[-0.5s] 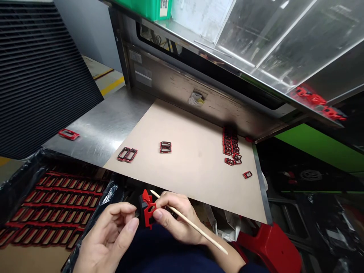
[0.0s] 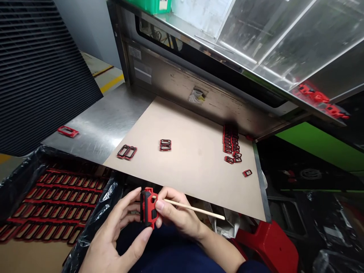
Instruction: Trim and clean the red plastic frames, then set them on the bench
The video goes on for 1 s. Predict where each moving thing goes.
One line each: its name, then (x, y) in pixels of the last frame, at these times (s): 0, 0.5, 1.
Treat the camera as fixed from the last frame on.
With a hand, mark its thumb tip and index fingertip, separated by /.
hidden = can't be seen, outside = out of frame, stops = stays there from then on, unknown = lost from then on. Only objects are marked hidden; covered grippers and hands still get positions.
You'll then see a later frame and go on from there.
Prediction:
thin wooden stick: (191, 208) (188, 205) (183, 223)
left hand: (144, 222)/(138, 192) (146, 218)/(138, 192) (141, 215)/(137, 196)
right hand: (155, 203)/(156, 210) (154, 200)/(156, 208) (151, 218)/(150, 220)

